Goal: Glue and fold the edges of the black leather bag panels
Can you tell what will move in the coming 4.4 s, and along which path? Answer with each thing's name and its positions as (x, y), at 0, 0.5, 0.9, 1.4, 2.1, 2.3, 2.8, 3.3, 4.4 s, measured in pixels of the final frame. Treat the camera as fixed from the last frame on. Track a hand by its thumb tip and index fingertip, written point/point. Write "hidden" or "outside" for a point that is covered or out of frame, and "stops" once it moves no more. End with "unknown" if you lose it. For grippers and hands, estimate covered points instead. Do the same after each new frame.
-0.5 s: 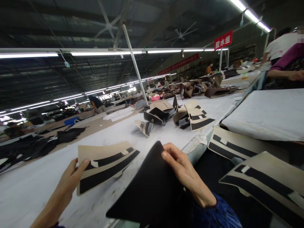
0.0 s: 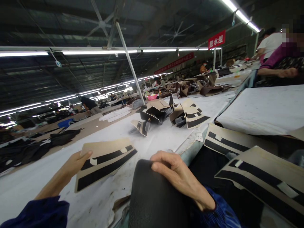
black leather panel: (154, 199) (138, 195) (134, 204) (131, 209) (132, 209) (136, 209) (133, 210) (132, 213) (139, 199)
beige panel with black strips: (105, 163) (132, 165) (140, 164) (130, 173) (130, 172) (133, 171) (129, 169) (129, 170) (137, 168)
left hand: (94, 149)/(94, 154) (108, 163)/(108, 165) (130, 184)/(132, 168) (129, 186)/(133, 167) (131, 194)/(136, 171) (124, 190)/(132, 166) (127, 181)/(136, 168) (131, 182)/(137, 169) (120, 172)/(131, 168)
right hand: (149, 163)/(151, 170) (144, 168)/(146, 175) (135, 177)/(129, 173) (136, 179)/(122, 179) (136, 178)/(124, 175) (137, 176)/(126, 174) (136, 177)/(125, 172) (134, 179)/(123, 173) (145, 162)/(145, 161)

